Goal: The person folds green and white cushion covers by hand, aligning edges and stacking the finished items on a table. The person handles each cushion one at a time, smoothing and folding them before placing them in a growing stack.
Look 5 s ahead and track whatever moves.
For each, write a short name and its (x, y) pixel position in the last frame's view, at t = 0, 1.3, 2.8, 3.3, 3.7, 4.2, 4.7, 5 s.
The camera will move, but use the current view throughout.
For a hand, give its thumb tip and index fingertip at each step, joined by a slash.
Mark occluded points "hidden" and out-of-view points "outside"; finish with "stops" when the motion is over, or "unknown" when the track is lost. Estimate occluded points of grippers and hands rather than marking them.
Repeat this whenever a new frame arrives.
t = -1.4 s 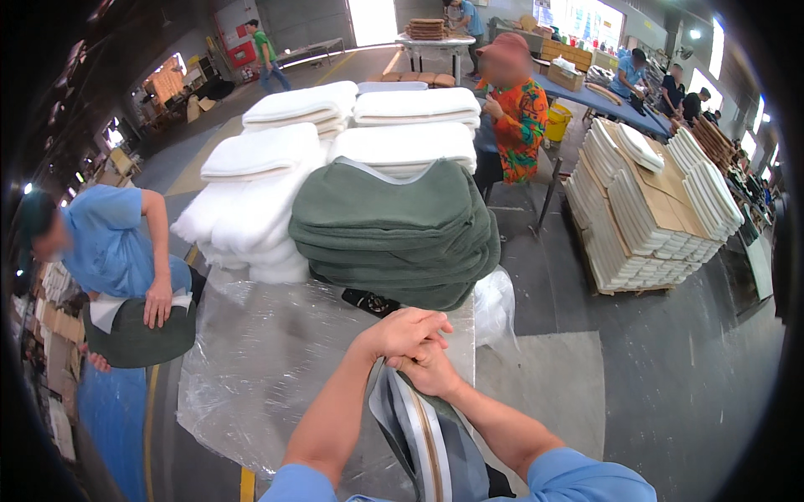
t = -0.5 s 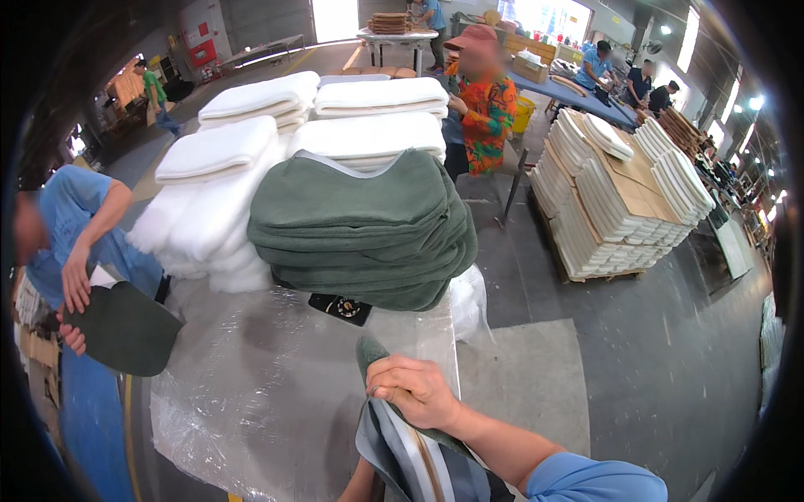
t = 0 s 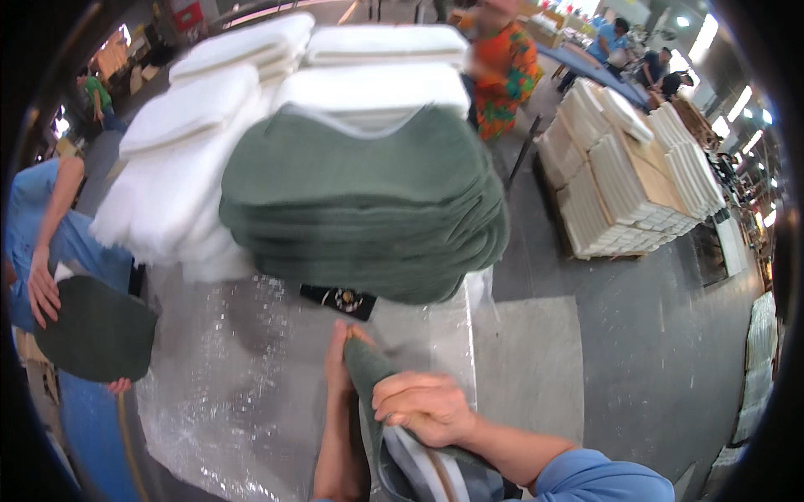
padded cushion with green cover: (408, 452) (402, 423) (420, 448) (406, 453) outside outside outside outside
left hand: (336, 326)/(367, 344) (309, 294)/(333, 290) (381, 281)/(415, 280) (343, 378)/(378, 320) (341, 487)/(375, 373) outside/(254, 483) outside outside
right hand: (383, 418)/(382, 412) (346, 247)/(314, 241) (392, 364)/(387, 358) (429, 326)/(379, 287) outside/(447, 393) outside/(351, 441) (344, 396)/(345, 411) (444, 430)/(434, 443)

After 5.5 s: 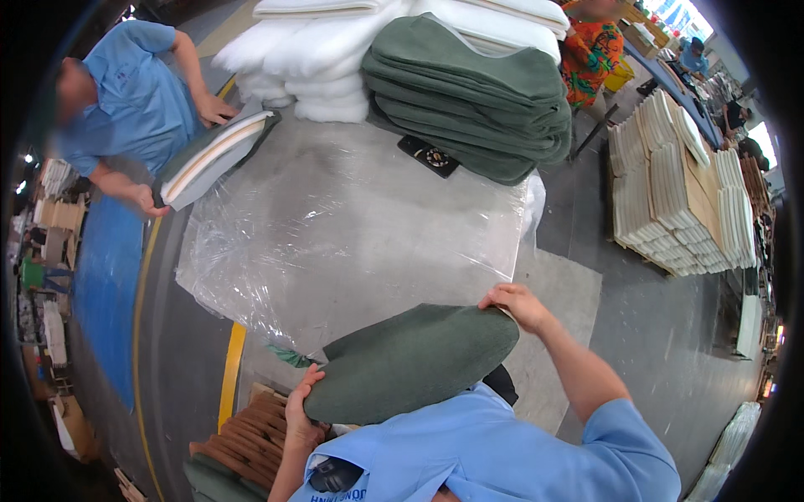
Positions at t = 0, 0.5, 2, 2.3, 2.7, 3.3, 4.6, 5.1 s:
padded cushion with green cover: (412, 361) (410, 372) (412, 358) (411, 363) (410, 355) (484, 240) (425, 365) (434, 366)
left hand: (303, 385)/(322, 377) (362, 355)/(349, 328) (334, 408)/(312, 382) (332, 390)/(312, 369) (321, 354)/(303, 335) (328, 309)/(352, 298) (404, 330)/(391, 325) (407, 309)/(393, 322)
right hand: (484, 289)/(475, 298) (430, 318)/(433, 311) (473, 363)/(503, 317) (465, 347)/(492, 313) (487, 298)/(494, 287) (524, 327)/(525, 279) (441, 315)/(444, 311) (431, 300)/(435, 303)

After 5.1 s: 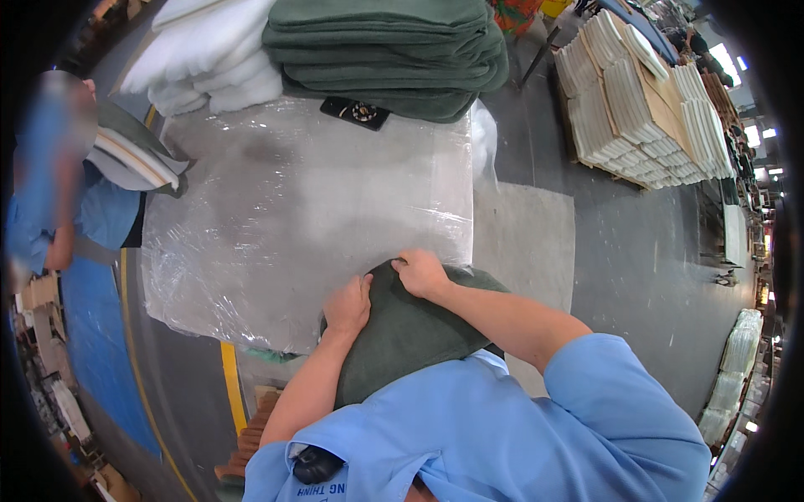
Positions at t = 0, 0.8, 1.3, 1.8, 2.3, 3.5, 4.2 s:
padded cushion with green cover: (412, 329) (409, 320) (413, 292) (397, 300) (376, 277) (386, 294) (422, 257)
left hand: (369, 276)/(360, 291) (344, 349)/(338, 327) (374, 352)/(357, 318) (358, 355)/(327, 331) (303, 328)/(287, 319) (298, 377)/(292, 349) (414, 364)/(394, 321)
right hand: (392, 260)/(398, 262) (450, 307)/(434, 275) (398, 335)/(389, 320) (450, 308)/(462, 277) (458, 253)/(463, 226) (450, 215)/(428, 196) (411, 167)/(401, 121)

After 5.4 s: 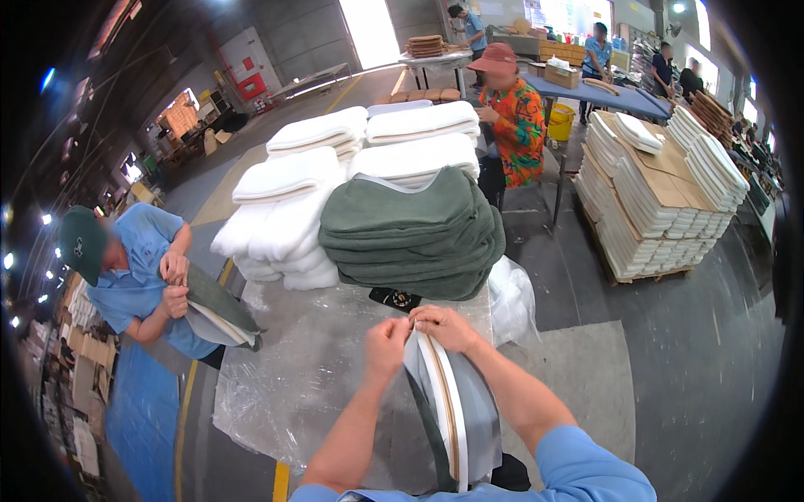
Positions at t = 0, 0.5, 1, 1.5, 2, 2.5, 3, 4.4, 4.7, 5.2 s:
padded cushion with green cover: (450, 404) (441, 407) (444, 402) (436, 400) (447, 396) (447, 392) (445, 393) (405, 409) (404, 402) (433, 400)
left hand: (403, 318)/(405, 319) (423, 270)/(448, 284) (413, 302)/(435, 318) (393, 307)/(419, 307) (405, 298)/(410, 290) (415, 291)/(430, 292) (413, 286)/(439, 297) (311, 453)/(326, 436) (386, 487)/(363, 460) (430, 474)/(403, 436)
right hand: (413, 326)/(408, 323) (406, 338)/(405, 339) (421, 340)/(418, 341) (437, 286)/(424, 293) (414, 270)/(394, 279) (425, 290)/(417, 279) (416, 316)/(410, 313) (494, 309)/(475, 323) (475, 281)/(450, 298) (439, 332)/(455, 291)

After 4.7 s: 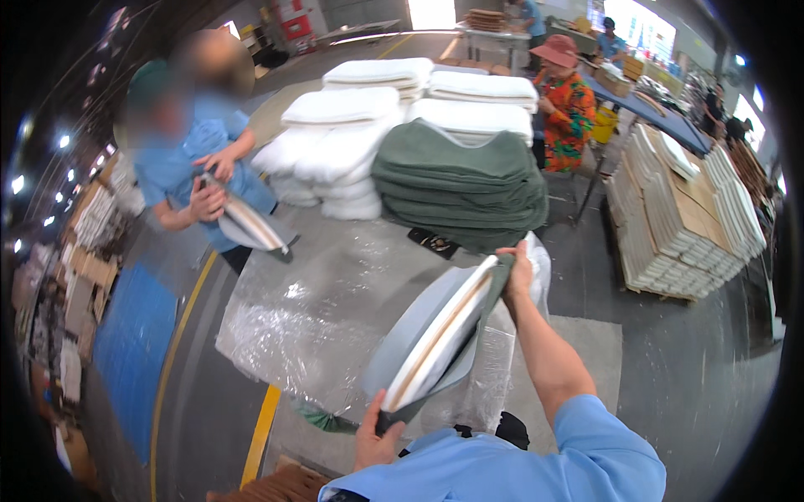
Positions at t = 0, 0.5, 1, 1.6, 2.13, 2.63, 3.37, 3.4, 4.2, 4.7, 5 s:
padded cushion with green cover: (440, 339) (470, 341) (466, 336) (473, 341) (475, 341) (473, 346) (479, 350) (480, 346) (478, 344) (475, 341) (477, 338)
left hand: (405, 424)/(387, 392) (453, 416)/(435, 372) (472, 249)/(471, 238) (486, 260)/(485, 259) (493, 257)/(494, 247) (496, 260)/(497, 254) (493, 266)/(493, 265) (494, 265)/(493, 263) (491, 266)/(491, 262) (491, 259)/(491, 257) (490, 259)/(493, 252)
right hand: (525, 240)/(498, 251) (486, 278)/(506, 244) (493, 273)/(499, 259) (497, 258)/(499, 257) (503, 264)/(506, 265) (510, 263)/(503, 275) (494, 246)/(488, 265) (493, 245)/(488, 264) (494, 240)/(486, 259) stops

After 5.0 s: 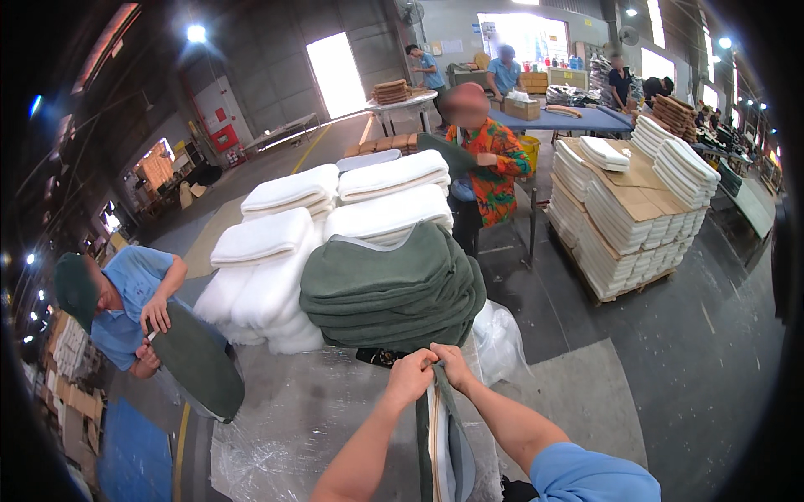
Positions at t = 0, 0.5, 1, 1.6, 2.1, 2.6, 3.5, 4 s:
left hand: (430, 366)/(432, 358) (438, 363)/(440, 357) (441, 364)/(441, 360) (441, 364)/(440, 361) (417, 315)/(428, 325) (438, 326)/(444, 330) (430, 331)/(436, 334) (429, 349)/(430, 348)
right hand: (432, 342)/(427, 359) (440, 338)/(428, 357) (444, 344)/(439, 357) (435, 343)/(439, 360) (462, 329)/(438, 338) (450, 325)/(430, 334) (439, 328)/(426, 335) (434, 350)/(444, 337)

